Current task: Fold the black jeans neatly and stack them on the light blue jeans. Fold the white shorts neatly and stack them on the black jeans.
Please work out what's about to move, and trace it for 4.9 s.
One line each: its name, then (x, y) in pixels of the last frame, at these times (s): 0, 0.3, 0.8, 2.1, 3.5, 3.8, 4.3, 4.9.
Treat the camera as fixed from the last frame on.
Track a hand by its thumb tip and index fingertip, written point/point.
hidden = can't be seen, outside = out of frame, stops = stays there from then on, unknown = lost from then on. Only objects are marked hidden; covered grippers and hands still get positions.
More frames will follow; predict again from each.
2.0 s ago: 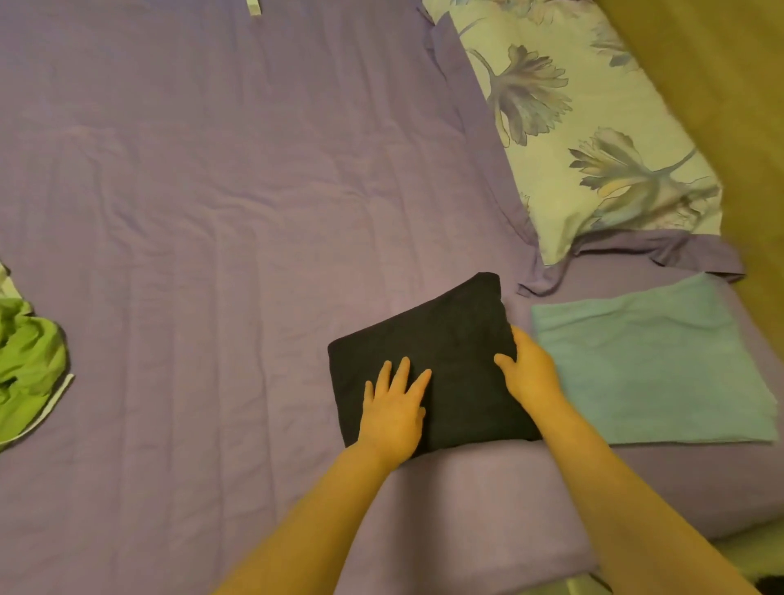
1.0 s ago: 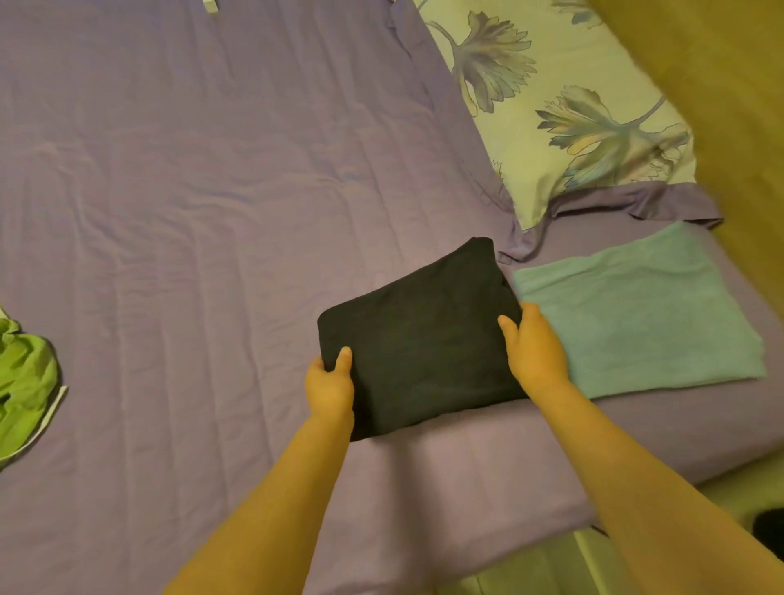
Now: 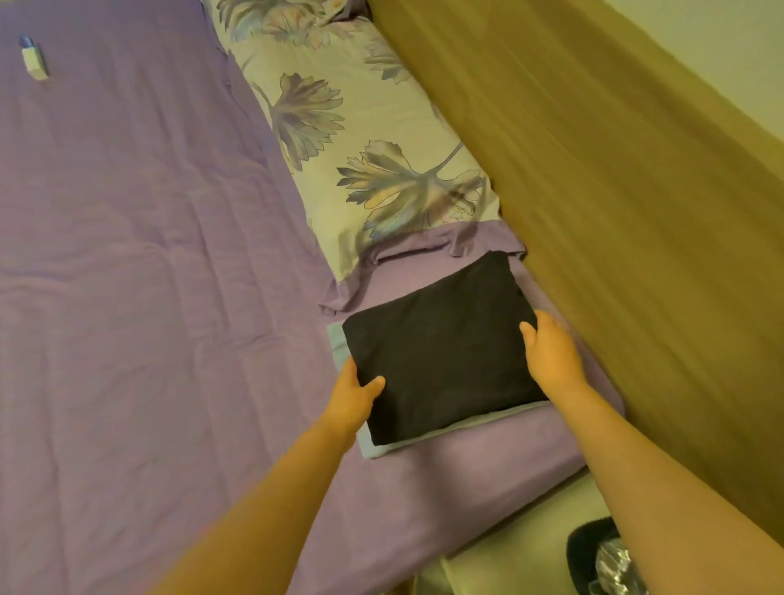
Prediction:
folded black jeans: (443, 350) (438, 354) (425, 352) stops
left hand: (383, 373)/(366, 350) (393, 379)/(382, 335) (370, 376)/(355, 343) unknown
right hand: (524, 323)/(536, 312) (479, 351)/(490, 313) (445, 346)/(454, 317) unknown

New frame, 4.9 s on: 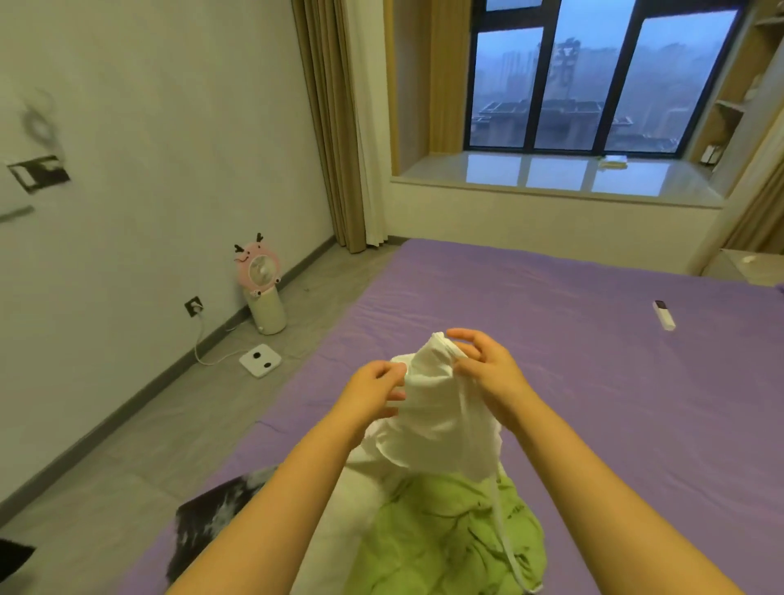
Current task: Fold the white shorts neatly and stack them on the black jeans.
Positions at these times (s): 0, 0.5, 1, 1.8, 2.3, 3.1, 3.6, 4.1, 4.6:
white shorts: (439, 411) (426, 463) (472, 526) outside outside outside outside outside outside
left hand: (405, 364)/(408, 373) (435, 351)/(455, 348) (446, 335)/(461, 334) unknown
right hand: (457, 371)/(441, 336) (464, 429)/(471, 370) (581, 366)/(614, 376) outside unknown

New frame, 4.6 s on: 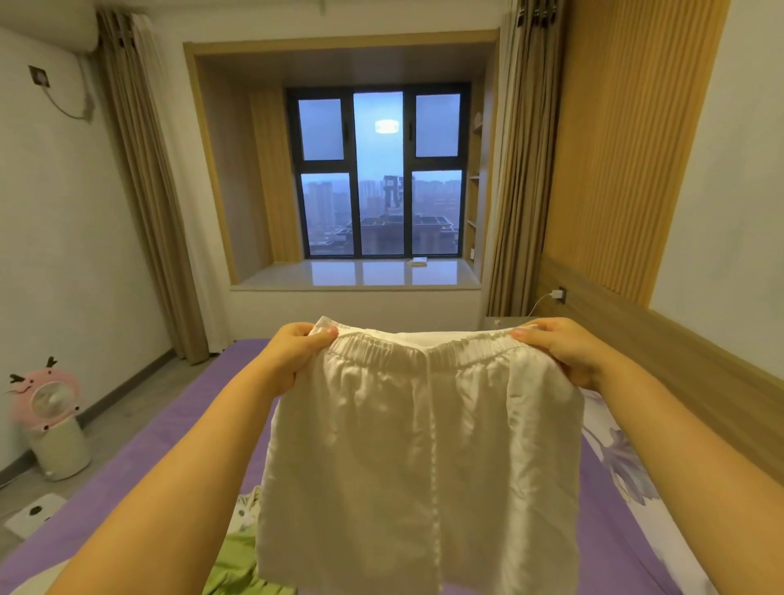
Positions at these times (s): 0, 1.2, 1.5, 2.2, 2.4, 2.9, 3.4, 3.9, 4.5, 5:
white shorts: (423, 460) (426, 454) (426, 462) (389, 451) (395, 446) (409, 451) (401, 447) (428, 449) (426, 469) (404, 473)
left hand: (337, 332)/(336, 348) (405, 392)/(407, 401) (390, 433)/(392, 429) (332, 385)/(343, 362) (322, 363)/(339, 345) (327, 334)/(343, 321) (326, 344)/(325, 346) (325, 345)/(339, 347) (354, 371)/(351, 358) (405, 369)/(407, 365)
right hand: (509, 333)/(507, 343) (434, 336)/(424, 318) (469, 333)/(455, 320) (494, 326)/(479, 312) (509, 336)/(491, 322) (496, 336)/(506, 340) (499, 353)/(494, 342) (493, 347)/(499, 345) (476, 361)/(477, 364) (417, 393)/(410, 368)

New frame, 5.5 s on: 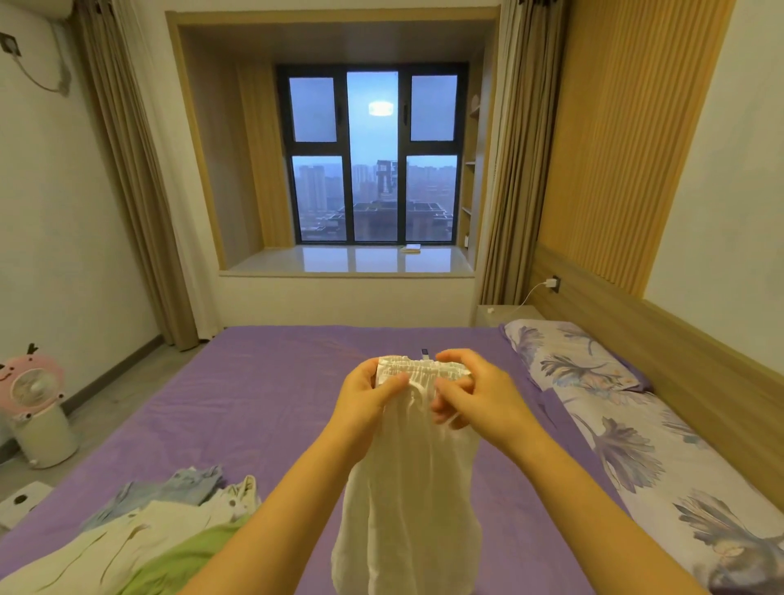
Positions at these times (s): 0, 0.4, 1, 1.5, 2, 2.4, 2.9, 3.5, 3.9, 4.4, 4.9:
white shorts: (410, 478) (423, 508) outside outside outside outside outside outside outside outside outside
left hand: (406, 373)/(406, 362) (405, 401)/(419, 391) (385, 559)/(387, 557) (383, 574)/(382, 568) (380, 545)/(384, 543) (376, 589)/(367, 577) outside outside outside outside outside
right hand: (438, 380)/(435, 355) (455, 438)/(458, 400) (440, 578)/(447, 553) (426, 589)/(430, 565) (422, 561)/(427, 546) (412, 593)/(426, 565) outside outside outside outside outside

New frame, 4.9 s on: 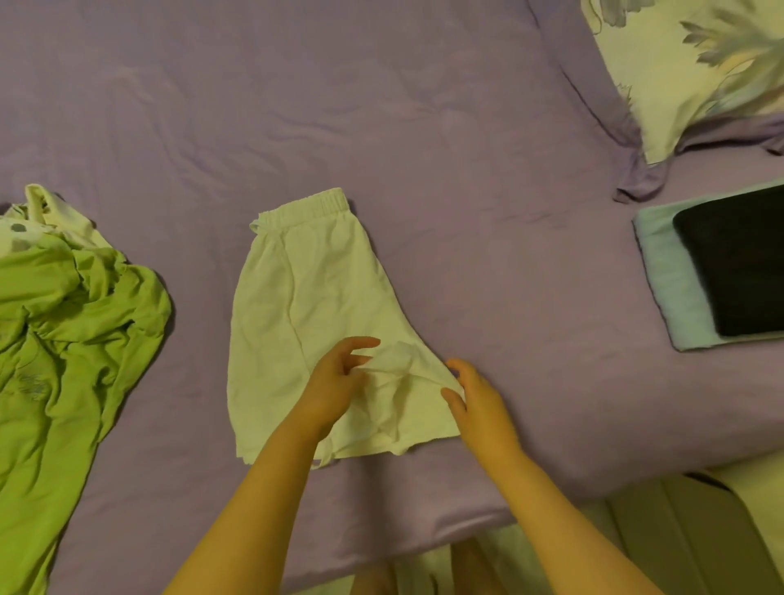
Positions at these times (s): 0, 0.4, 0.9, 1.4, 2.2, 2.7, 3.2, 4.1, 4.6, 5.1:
white shorts: (331, 334) (330, 333) (337, 330) (337, 330) (337, 330) (327, 319) (325, 363) (340, 389) (344, 389) (337, 388)
left hand: (358, 375)/(380, 344) (375, 394)/(396, 363) (389, 396)/(381, 363) (342, 355)/(318, 318) (295, 264)/(285, 234) (270, 215)/(234, 205) (271, 328)/(268, 319) (310, 412)/(302, 378) (315, 393)/(278, 356) (287, 378)/(275, 381)
right hand: (446, 386)/(447, 359) (428, 368)/(424, 346) (422, 372)/(407, 357) (345, 357)/(349, 310) (317, 251)/(315, 219) (311, 205)/(340, 182) (334, 328)/(330, 300) (355, 409)/(351, 378) (359, 393)/(377, 344) (382, 367)/(405, 362)

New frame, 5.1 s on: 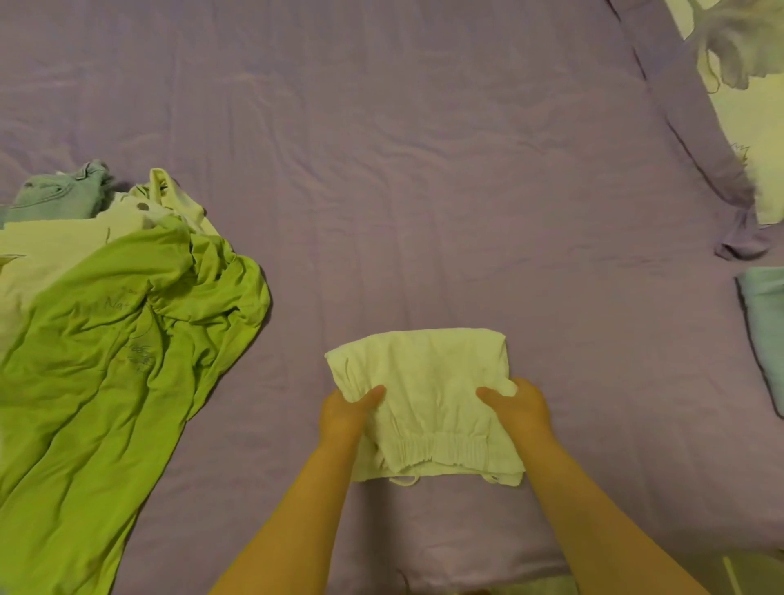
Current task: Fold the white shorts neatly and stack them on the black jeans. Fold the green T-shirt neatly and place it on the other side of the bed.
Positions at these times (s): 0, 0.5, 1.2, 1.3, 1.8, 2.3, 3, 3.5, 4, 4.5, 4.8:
white shorts: (426, 402) (560, 354) outside outside outside outside outside hidden hidden hidden hidden
left hand: (382, 385)/(363, 386) (515, 336)/(494, 326) outside outside outside outside (478, 579)/(442, 581) outside outside outside (54, 300)/(74, 299)
right hand: (475, 389)/(495, 387) (638, 334)/(653, 324) outside outside outside outside (571, 528)/(543, 455) outside outside/(30, 511) (81, 328)/(123, 330) (125, 292)/(161, 285)

